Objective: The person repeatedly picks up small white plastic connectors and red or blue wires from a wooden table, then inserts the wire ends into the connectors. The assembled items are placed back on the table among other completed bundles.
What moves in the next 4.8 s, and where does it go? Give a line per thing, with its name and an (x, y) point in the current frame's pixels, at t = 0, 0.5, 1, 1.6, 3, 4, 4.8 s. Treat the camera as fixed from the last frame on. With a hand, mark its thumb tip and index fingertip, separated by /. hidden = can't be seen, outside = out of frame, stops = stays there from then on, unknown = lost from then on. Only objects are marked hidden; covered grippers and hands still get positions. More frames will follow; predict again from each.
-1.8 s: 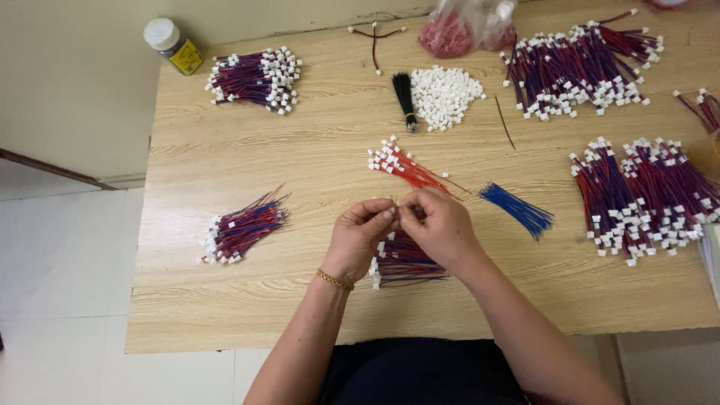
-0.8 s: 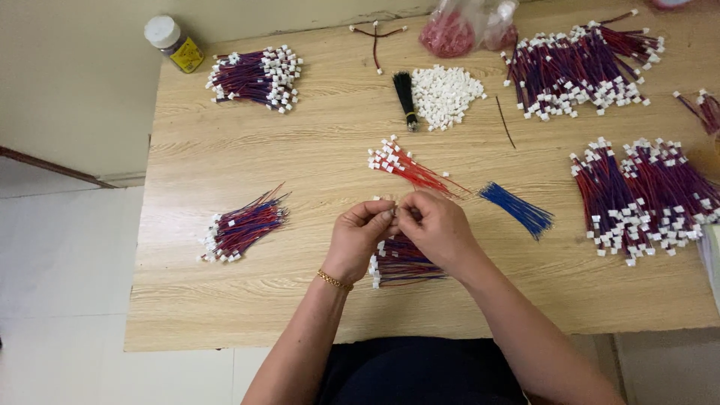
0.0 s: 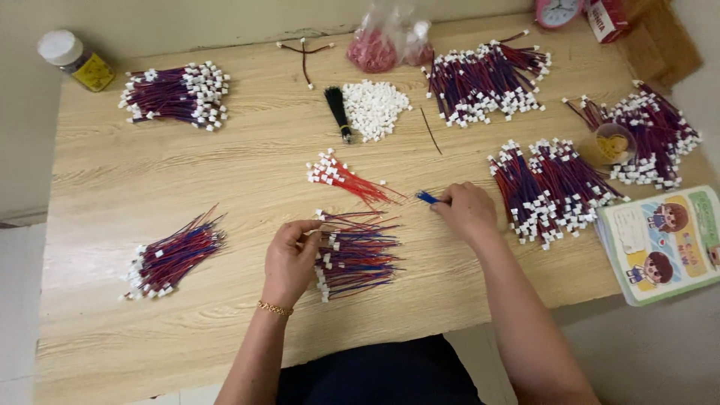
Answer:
bundle of blue wires: (441, 205) (447, 202) (442, 196) (470, 150) (410, 226) (397, 238) (359, 284)
red wire with white connector: (347, 231) (353, 215) hidden hidden hidden hidden hidden
red wire with white connector: hidden hidden hidden hidden hidden (343, 193) (335, 231)
left hand: (316, 235)/(318, 225) (328, 225)/(329, 214) (389, 175)/(381, 170) (382, 168)/(374, 170) (293, 194)/(288, 182) (316, 184)/(313, 177) (326, 238)/(322, 227)
right hand: (435, 206)/(444, 201) (440, 199)/(447, 194) (436, 203)/(442, 201) (467, 158)/(466, 169) (404, 224)/(399, 219) (380, 226)/(384, 220) (346, 248)/(347, 243)

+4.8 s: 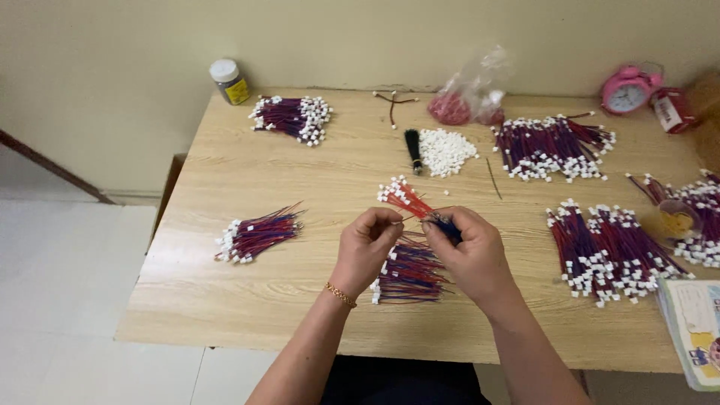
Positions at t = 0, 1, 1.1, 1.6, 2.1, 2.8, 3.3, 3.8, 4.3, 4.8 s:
bundle of blue wires: (448, 228) (433, 236) (430, 241) (427, 242) (419, 247) (475, 211) (452, 228) (434, 238) stops
red wire with white connector: (414, 217) (413, 234) (410, 238) (407, 240) (406, 245) hidden hidden hidden hidden hidden
red wire with white connector: hidden hidden hidden hidden hidden (397, 213) (402, 231) (415, 234) stops
left hand: (400, 227)/(400, 217) (399, 242)/(401, 231) (398, 241)/(400, 232) (396, 244)/(399, 235) (402, 248)/(403, 239) (387, 217)/(381, 209) (384, 224)/(382, 221) (404, 235)/(403, 226) (402, 237)/(403, 233) (398, 238)/(401, 230)
right hand: (425, 225)/(426, 221) (415, 238)/(423, 233) (411, 240)/(418, 236) (408, 242)/(415, 238) (403, 247)/(408, 240) (470, 208)/(461, 213) (434, 225)/(438, 228) (415, 237)/(417, 232) (412, 236)/(412, 236) (414, 234)/(415, 239)

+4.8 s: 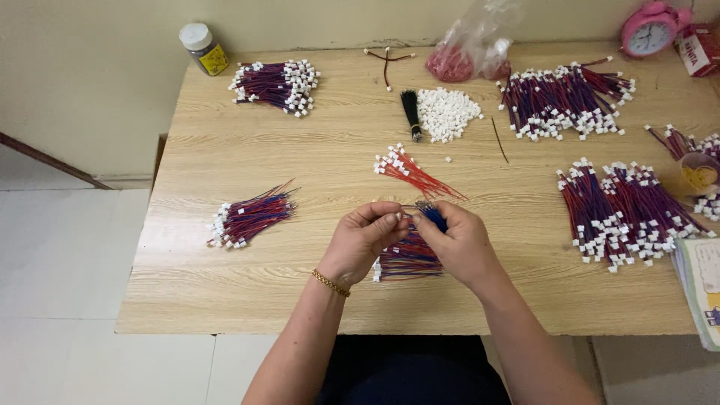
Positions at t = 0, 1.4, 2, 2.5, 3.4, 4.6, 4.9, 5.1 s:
bundle of blue wires: (434, 217) (417, 217) (456, 182) (442, 184) (435, 204) (430, 209) stops
red wire with white connector: hidden hidden (403, 180) (396, 178) (414, 202) (409, 206) stops
left hand: (395, 218)/(399, 209) (400, 219)/(401, 210) (377, 178)/(375, 169) (372, 177)/(369, 172) (404, 205)/(408, 199) (391, 207)/(398, 199) stops
right hand: (412, 214)/(414, 220) (405, 216)/(408, 218) (451, 180)/(444, 191) (427, 185)/(429, 193) (416, 201)/(416, 208) (415, 205)/(415, 218) stops

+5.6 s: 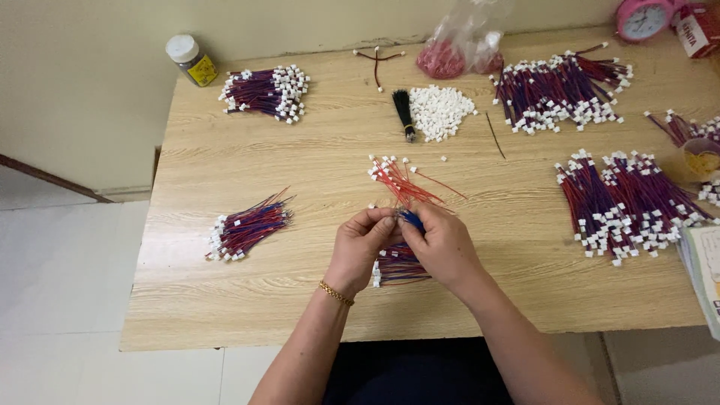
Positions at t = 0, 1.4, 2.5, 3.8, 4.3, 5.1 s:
bundle of blue wires: (413, 222) (471, 177) (455, 207) (431, 226) stops
red wire with white connector: hidden (431, 181) (416, 196) (408, 220) stops
left hand: (391, 219)/(395, 214) (408, 164)/(412, 164) (398, 195)/(403, 189) (390, 217)/(398, 210) stops
right hand: (401, 220)/(407, 217) (460, 174)/(460, 192) (434, 209)/(437, 207) (415, 229)/(418, 220) (417, 229)/(420, 221) (414, 225)/(414, 217)

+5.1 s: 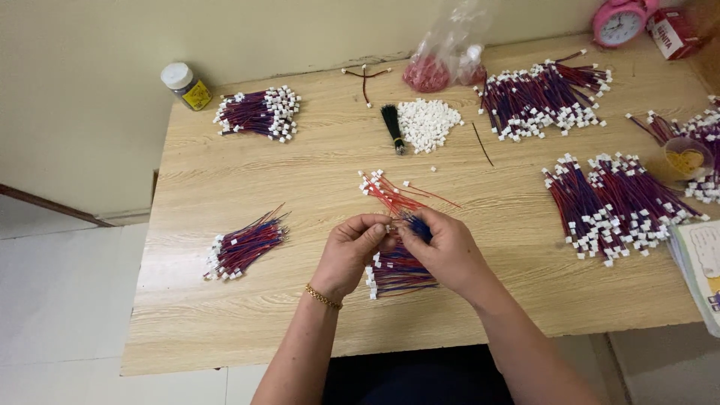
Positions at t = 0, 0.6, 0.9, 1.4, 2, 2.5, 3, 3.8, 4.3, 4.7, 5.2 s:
bundle of blue wires: (419, 228) (409, 234) (468, 196) (458, 193) (434, 212) (418, 233) (417, 232) (415, 233) (412, 232) (411, 230) (403, 236)
red wire with white connector: (396, 226) (394, 231) (407, 235) hidden hidden hidden hidden hidden hidden hidden hidden
red wire with white connector: hidden hidden hidden (425, 193) (415, 208) (399, 226) (397, 230) (394, 232) (395, 231) (394, 229) (390, 236)
left hand: (383, 227)/(390, 220) (389, 236)/(391, 229) (380, 241)/(382, 236) (409, 181)/(408, 180) (408, 210)/(408, 203) (391, 228)/(394, 224) (384, 231)/(392, 222) (385, 234)/(388, 223) (387, 232)/(389, 222) (387, 232)/(390, 223) (387, 240)/(389, 232)
right hand: (402, 234)/(402, 226) (396, 239)/(401, 233) (456, 195)/(448, 203) (453, 195)/(450, 204) (421, 211)/(425, 219) (406, 234)/(402, 233) (402, 232)/(402, 230) (400, 237)/(405, 236) (400, 236)/(407, 233) (398, 234)/(404, 231) (393, 240)/(394, 237)

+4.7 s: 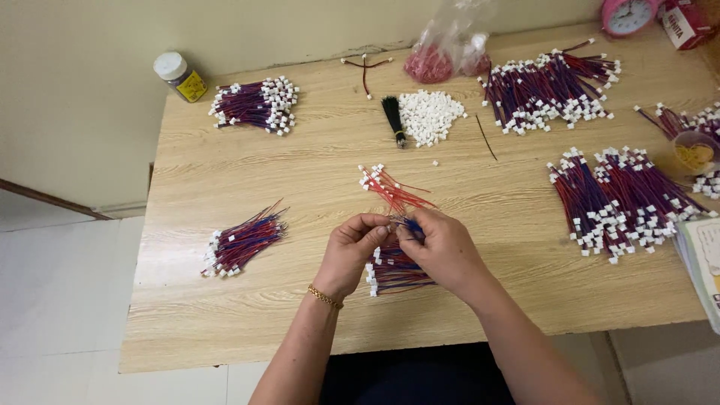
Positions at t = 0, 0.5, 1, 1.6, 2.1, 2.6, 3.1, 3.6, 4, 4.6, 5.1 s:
bundle of blue wires: (413, 228) (405, 234) (468, 181) (446, 189) (428, 207) (421, 228) (420, 233) (415, 232) (414, 229) (408, 226) (407, 222)
red wire with white connector: hidden hidden hidden (385, 186) (396, 202) (399, 224) (397, 226) (395, 227) (397, 225) (393, 224) (391, 221)
left hand: (388, 229)/(390, 221) (387, 237)/(390, 229) (363, 219)/(364, 215) (365, 174)/(367, 170) (382, 203)/(384, 196) (391, 224)/(392, 220) (384, 225)/(390, 222) (382, 225)/(390, 223) (386, 225)/(392, 221) (385, 222)/(392, 222) (381, 221)/(387, 217)
right hand: (399, 232)/(406, 229) (394, 238)/(395, 235) (459, 182)/(447, 188) (436, 189)/(432, 202) (410, 205)/(412, 215) (408, 230)/(412, 235) (401, 232)/(403, 229) (399, 241)/(402, 233) (400, 236)/(407, 229) (398, 229)/(403, 224) (398, 229)/(404, 218)

